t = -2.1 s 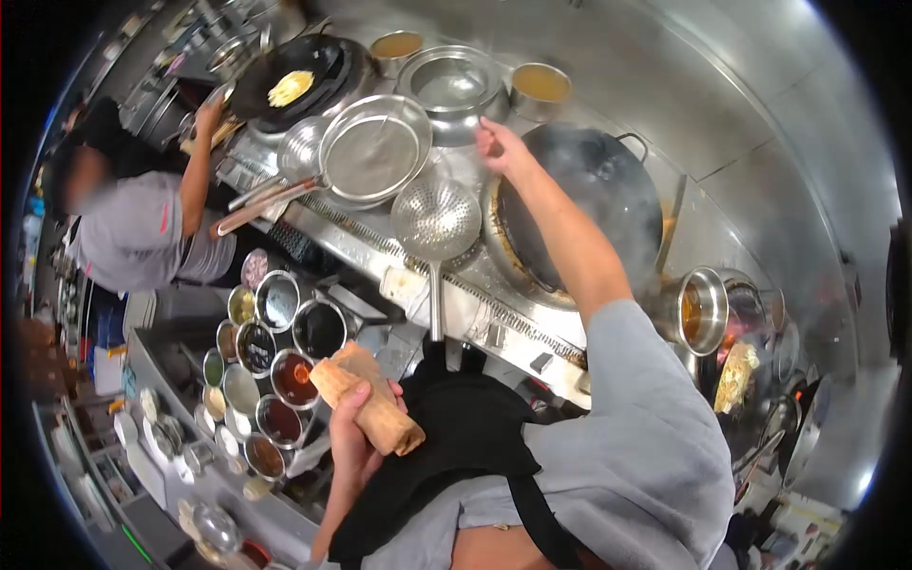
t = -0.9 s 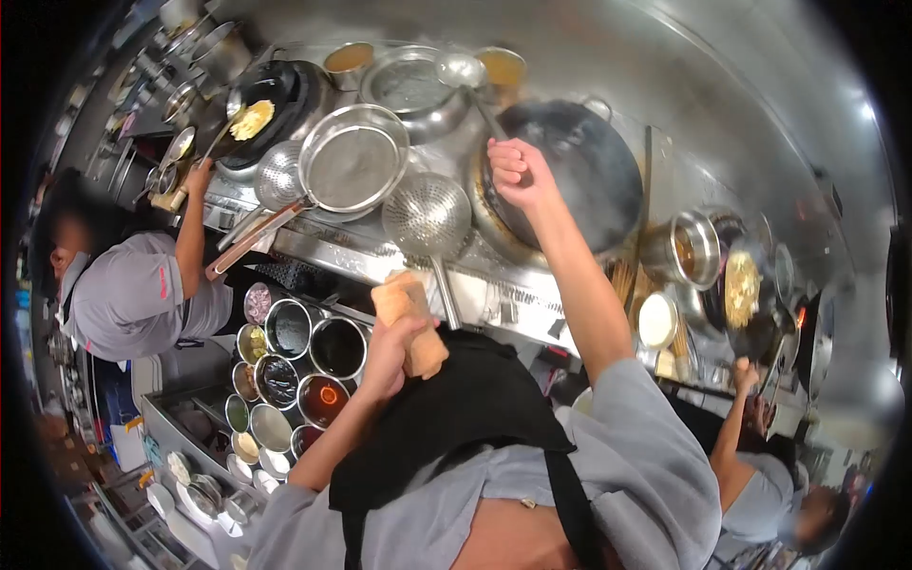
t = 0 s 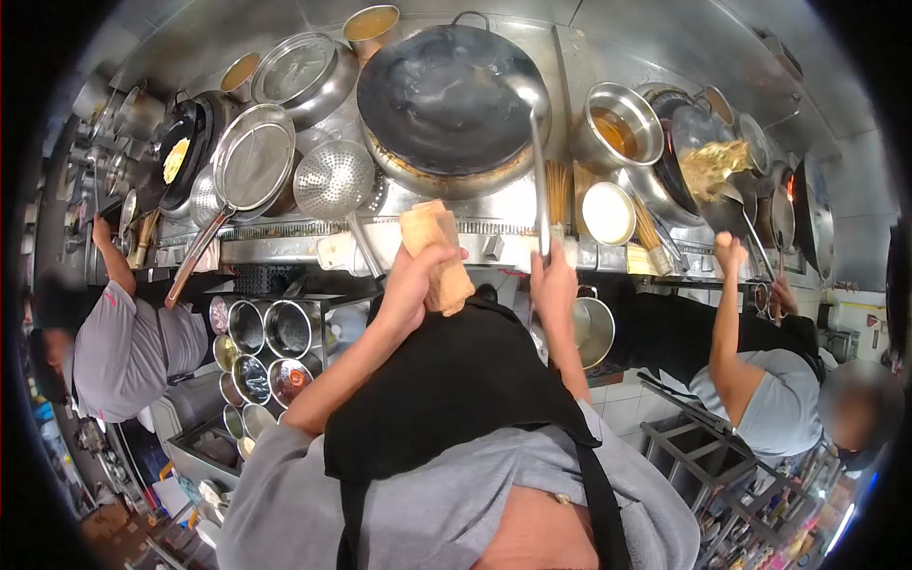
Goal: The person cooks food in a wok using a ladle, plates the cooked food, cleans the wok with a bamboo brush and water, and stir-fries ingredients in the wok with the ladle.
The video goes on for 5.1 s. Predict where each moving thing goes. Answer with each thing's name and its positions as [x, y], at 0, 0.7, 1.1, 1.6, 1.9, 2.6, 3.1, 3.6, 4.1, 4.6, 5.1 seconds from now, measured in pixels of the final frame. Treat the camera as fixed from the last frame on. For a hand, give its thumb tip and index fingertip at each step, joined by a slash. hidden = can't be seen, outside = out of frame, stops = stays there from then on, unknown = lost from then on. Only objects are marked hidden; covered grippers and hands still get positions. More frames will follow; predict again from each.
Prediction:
long steel ladle with wooden grip: [539, 168] [539, 128] [456, 140] [543, 197] [518, 197] [496, 168] [639, 163] [643, 179] [653, 174] [502, 147] [485, 166]
folded orange cloth: [436, 256] [416, 212] [424, 174] [379, 159] [401, 131] [375, 149] [416, 168] [419, 171] [421, 173] [429, 213] [339, 470]
left hand: [449, 248]/[445, 227] [401, 179]/[420, 186] [425, 161]/[414, 159] [391, 151]/[368, 138] [419, 127]/[376, 112] [396, 152]/[362, 137] [419, 158]/[412, 160] [426, 157]/[425, 161] [428, 159]/[428, 163] [404, 186]/[434, 193] [315, 498]/[309, 464]
right hand: [536, 255]/[552, 239] [566, 203]/[572, 194] [497, 216]/[502, 205] [587, 301]/[594, 279] [558, 302]/[561, 281] [536, 276]/[534, 260] [624, 223]/[626, 222] [637, 225]/[637, 230] [649, 237]/[644, 232] [545, 213]/[545, 195] [360, 453]/[338, 443]

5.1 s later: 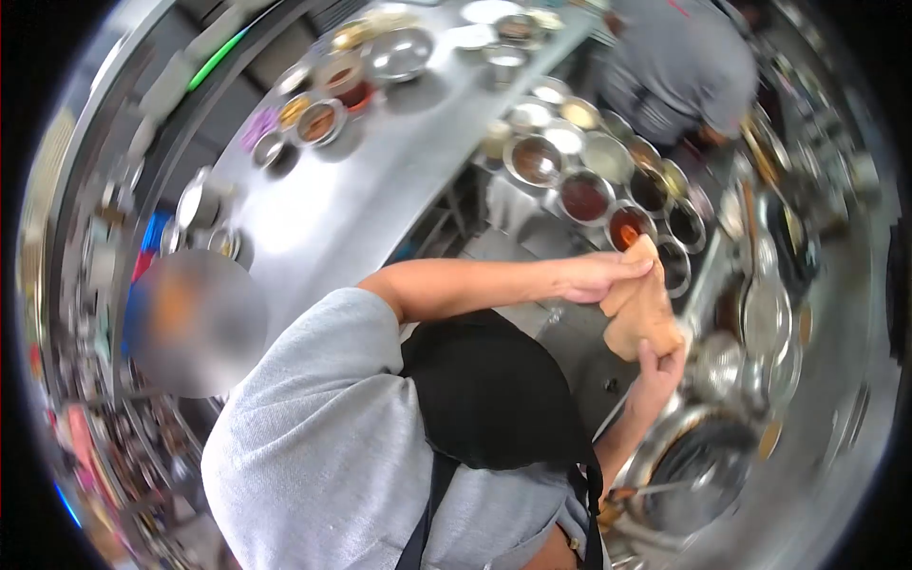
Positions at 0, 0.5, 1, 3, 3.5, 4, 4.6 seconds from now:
long steel ladle with wooden grip: [670, 486] [670, 486] [670, 486] [670, 486] [686, 485] [686, 292] [455, 92]
folded orange cloth: [641, 302] [389, 183] [306, 139] [673, 302] [370, 205] [362, 202] [347, 104]
steel meat bowl: [321, 123] [321, 123] [316, 130] [695, 329] [394, 177] [278, 180] [278, 180]
left hand: [650, 261]/[662, 276] [389, 161]/[396, 165] [313, 148]/[305, 139] [688, 316]/[690, 292] [373, 190]/[369, 192] [341, 172]/[363, 184] [338, 91]/[330, 98]
right hand: [645, 340]/[662, 327] [478, 204]/[481, 189] [530, 429]/[530, 430] [540, 439]/[549, 439] [662, 467]/[656, 469] [600, 364]/[597, 375] [461, 168]/[463, 166]

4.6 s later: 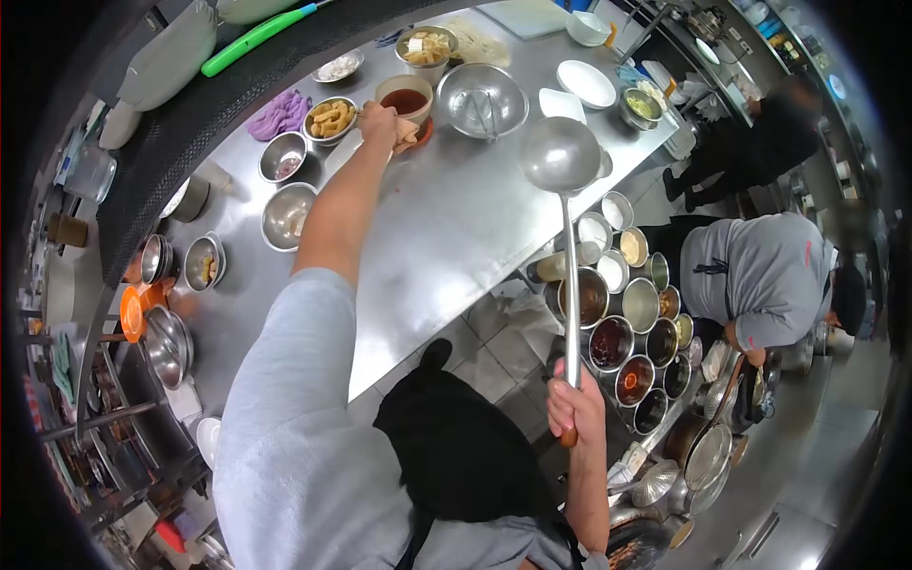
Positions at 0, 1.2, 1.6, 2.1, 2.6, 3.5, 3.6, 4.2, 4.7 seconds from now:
long steel ladle with wooden grip: [569, 249] [510, 280] [508, 284] [507, 289] [529, 293] [569, 300] [607, 325] outside outside
folded orange cloth: [395, 130] [415, 133] [418, 128] [419, 126] [407, 141] [390, 163] [393, 164] [622, 493] outside
plastic tub of red sauce: [405, 104] [450, 158] [452, 160] [451, 159] [440, 158] [425, 155] [432, 156] [628, 479] hidden
left hand: [391, 111]/[377, 113] [427, 140]/[406, 123] stops
right hand: [560, 383]/[559, 373] [517, 362]/[518, 352] [515, 366]/[516, 354] [515, 370]/[516, 359] unknown

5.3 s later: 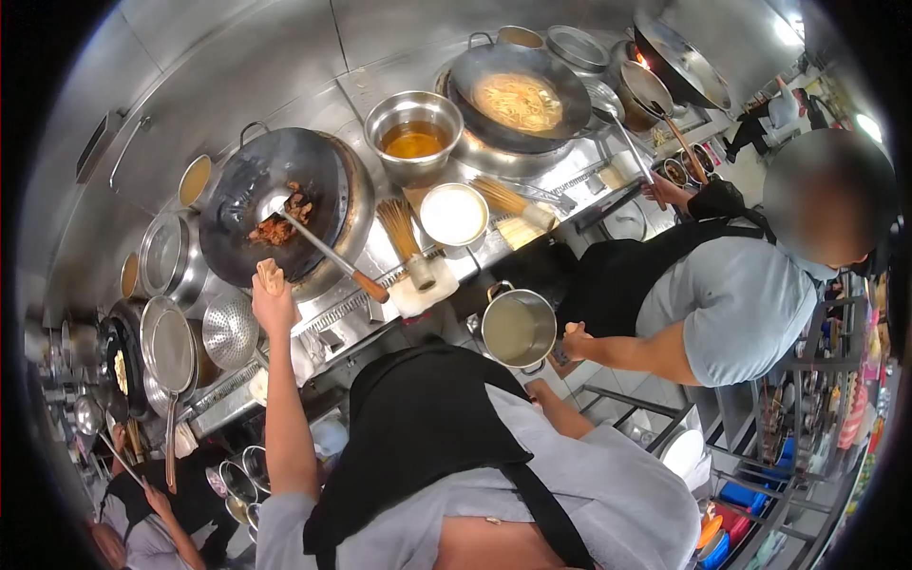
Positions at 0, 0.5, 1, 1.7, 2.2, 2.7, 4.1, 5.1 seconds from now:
folded orange cloth: [271, 278] [272, 282] [271, 281] [271, 281] [272, 284] [269, 309] [417, 309] [273, 290]
left hand: [286, 281]/[269, 275] [286, 282]/[268, 274] [285, 281]/[268, 276] [286, 280]/[268, 277] [286, 280]/[267, 278] [268, 294]/[253, 289] [358, 298]/[387, 274] [248, 276]/[273, 272]
right hand: [520, 392]/[521, 392] [494, 338]/[493, 342] [503, 356]/[501, 360] [500, 346]/[498, 350] [503, 351]/[501, 354] [472, 333]/[475, 341] [427, 294]/[419, 277] [529, 402]/[528, 398]

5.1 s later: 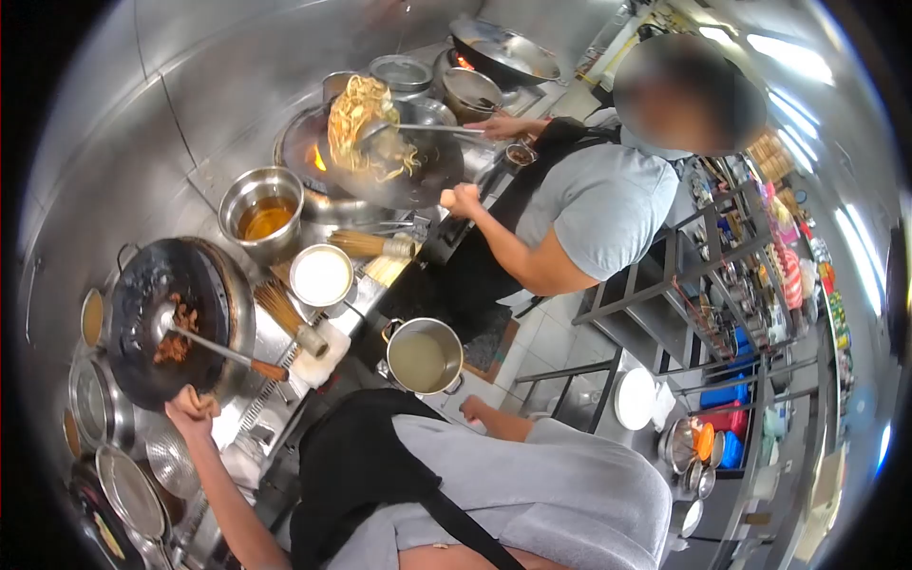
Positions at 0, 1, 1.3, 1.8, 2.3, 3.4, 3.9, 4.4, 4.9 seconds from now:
long steel ladle with wooden grip: [211, 343] [211, 343] [211, 343] [211, 343] [211, 343] [186, 341] [190, 365] [186, 334] [189, 380]
folded orange cloth: [192, 405] [200, 398] [196, 400] [194, 403] [200, 414] [189, 392] [201, 500] [197, 518] [190, 396]
large black wok: [168, 323] [170, 325] [166, 325] [166, 325] [165, 327] [152, 346] [154, 343] stops
left hand: [167, 399]/[186, 388] [188, 384]/[194, 377] [185, 390]/[189, 384] [182, 392]/[187, 387] [186, 402]/[197, 397] [199, 403]/[185, 395] [201, 496]/[179, 477] [196, 509]/[177, 487] [201, 406]/[183, 396]
right hand: [467, 417]/[465, 414] [427, 432]/[424, 426] [413, 404]/[413, 400] [416, 384]/[418, 390] [372, 390]/[370, 385] [228, 381]/[230, 365] [246, 416]/[248, 408] [226, 369]/[228, 354] [241, 394]/[243, 387]

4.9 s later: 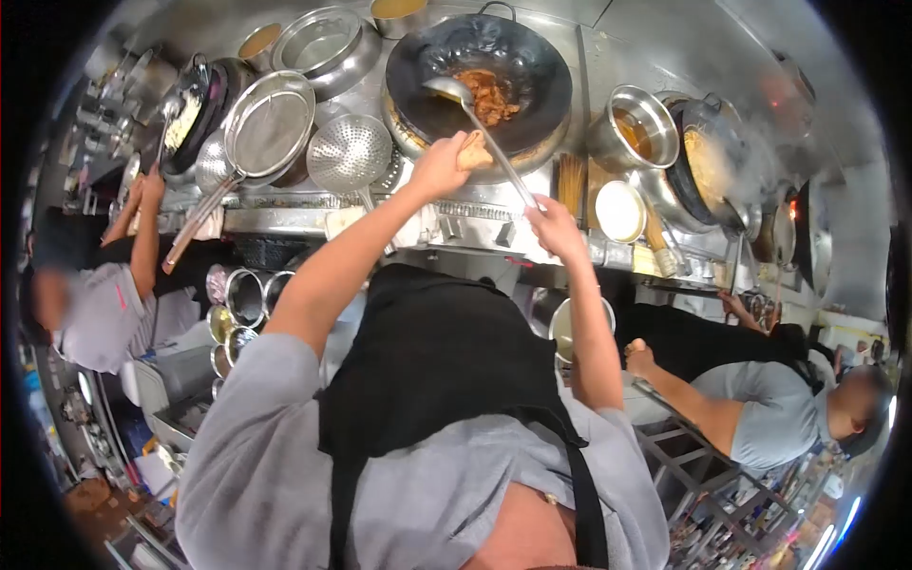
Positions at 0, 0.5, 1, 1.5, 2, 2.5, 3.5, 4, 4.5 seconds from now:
long steel ladle with wooden grip: [487, 142] [506, 133] [508, 146] [520, 138] [547, 124] [533, 104] [523, 129] [568, 136] [579, 150]
folded orange cloth: [472, 151] [467, 153] [467, 154] [470, 157] [470, 156] [457, 220] [498, 210] [478, 146] [481, 289]
large black wok: [479, 88] [478, 87] [479, 84] [479, 86] [479, 84] [481, 86] [481, 86] [499, 85] [576, 99]
left hand: [470, 166]/[467, 143] [465, 166]/[460, 148] [472, 166]/[463, 150] [468, 166]/[462, 149] [467, 166]/[462, 149] [476, 212]/[461, 183] [513, 217]/[492, 188] [482, 159]/[476, 139] [500, 283]/[474, 250]
right hand: [527, 209]/[525, 204] [530, 201]/[535, 186] [615, 520]/outside [543, 220]/[552, 208] [545, 187]/[543, 193] [520, 161]/[523, 166] [537, 183]/[541, 173] [553, 197]/[556, 194] [514, 283]/[511, 277]

